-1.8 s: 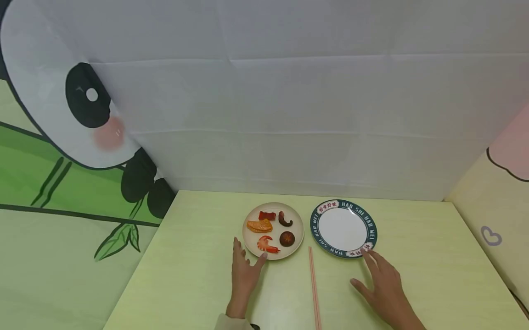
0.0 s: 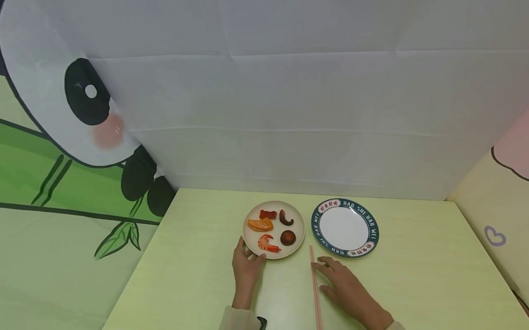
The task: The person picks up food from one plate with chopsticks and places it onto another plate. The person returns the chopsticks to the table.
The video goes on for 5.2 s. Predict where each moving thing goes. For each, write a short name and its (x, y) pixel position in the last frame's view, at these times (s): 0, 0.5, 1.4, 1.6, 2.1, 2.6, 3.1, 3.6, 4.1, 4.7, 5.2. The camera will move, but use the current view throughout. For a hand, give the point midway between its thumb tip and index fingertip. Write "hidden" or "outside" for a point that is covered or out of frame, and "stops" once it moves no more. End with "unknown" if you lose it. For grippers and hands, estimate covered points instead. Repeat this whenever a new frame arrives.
pair of wooden chopsticks: (315, 289) (315, 289) (314, 289) (315, 289) (314, 290) (315, 291) (313, 291) (310, 293) (304, 291) (303, 274) (311, 264)
right hand: (307, 274) (304, 279) (303, 278) (303, 277) (303, 278) (303, 282) (303, 284) (303, 283) (302, 276) (305, 266) (308, 262)

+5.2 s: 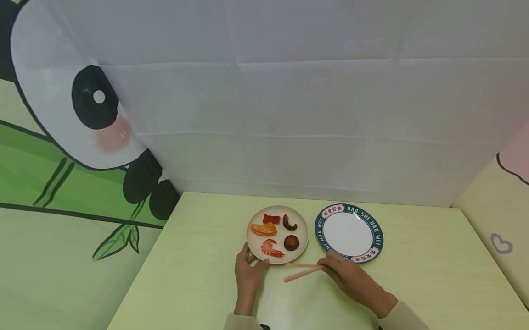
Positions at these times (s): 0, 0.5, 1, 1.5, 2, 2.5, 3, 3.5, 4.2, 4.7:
pair of wooden chopsticks: (314, 269) (325, 255) (339, 258) (349, 275) (352, 275) (352, 273) (350, 270) (349, 270) (337, 266) (328, 264)
right hand: (312, 267) (314, 267) (314, 267) (314, 271) (311, 268) (316, 262) (316, 261) (318, 257) (309, 255) (301, 253)

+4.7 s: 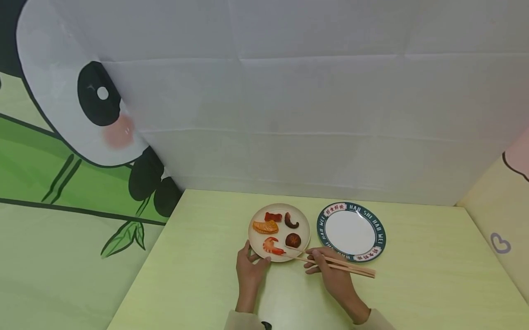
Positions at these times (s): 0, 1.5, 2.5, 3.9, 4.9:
pair of wooden chopsticks: (330, 262) (320, 258) (312, 255) (307, 254) (308, 253)
right hand: (303, 251) (294, 247) (288, 246) stops

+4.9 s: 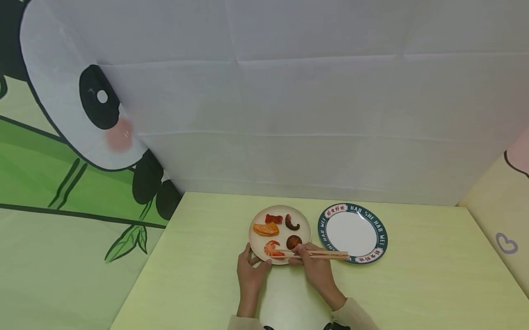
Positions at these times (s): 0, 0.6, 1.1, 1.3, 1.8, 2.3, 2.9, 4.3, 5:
pair of wooden chopsticks: (310, 255) (314, 253) (317, 253) (318, 252) (320, 252) (322, 252) (326, 252) (335, 251) (343, 250)
orange shrimp: (274, 249) (274, 250) (275, 250) (275, 249) (276, 248) (278, 247) (281, 246) (289, 241) (297, 237)
right hand: (288, 247) (292, 246) (295, 245) (296, 245) (299, 245) (301, 244) (305, 244) (317, 240) (325, 239)

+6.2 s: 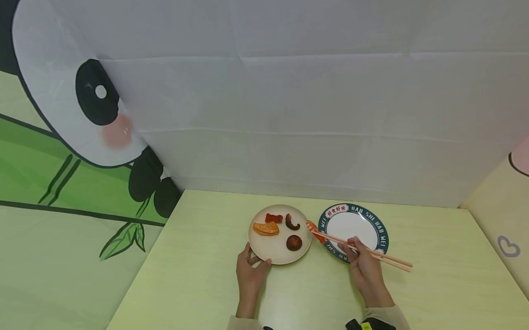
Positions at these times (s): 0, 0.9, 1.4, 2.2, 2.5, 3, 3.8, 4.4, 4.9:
pair of wooden chopsticks: (362, 249) (379, 251) (386, 251) (391, 254) (392, 254) (394, 254) (398, 255) (400, 255) (402, 254)
orange shrimp: (315, 231) (332, 229) (339, 229) (344, 229) (344, 229) (347, 229) (350, 230) (352, 229) (355, 229)
right hand: (345, 236) (361, 237) (366, 237) (370, 237) (371, 237) (374, 237) (377, 237) (380, 237) (382, 236)

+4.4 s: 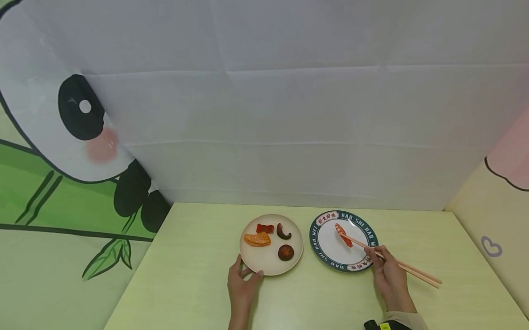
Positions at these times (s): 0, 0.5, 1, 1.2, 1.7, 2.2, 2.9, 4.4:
pair of wooden chopsticks: (390, 259) (392, 258) (394, 258) (395, 258) (396, 256) (397, 256) (400, 255) (401, 253)
orange shrimp: (343, 236) (346, 235) (348, 235) (348, 234) (349, 233) stops

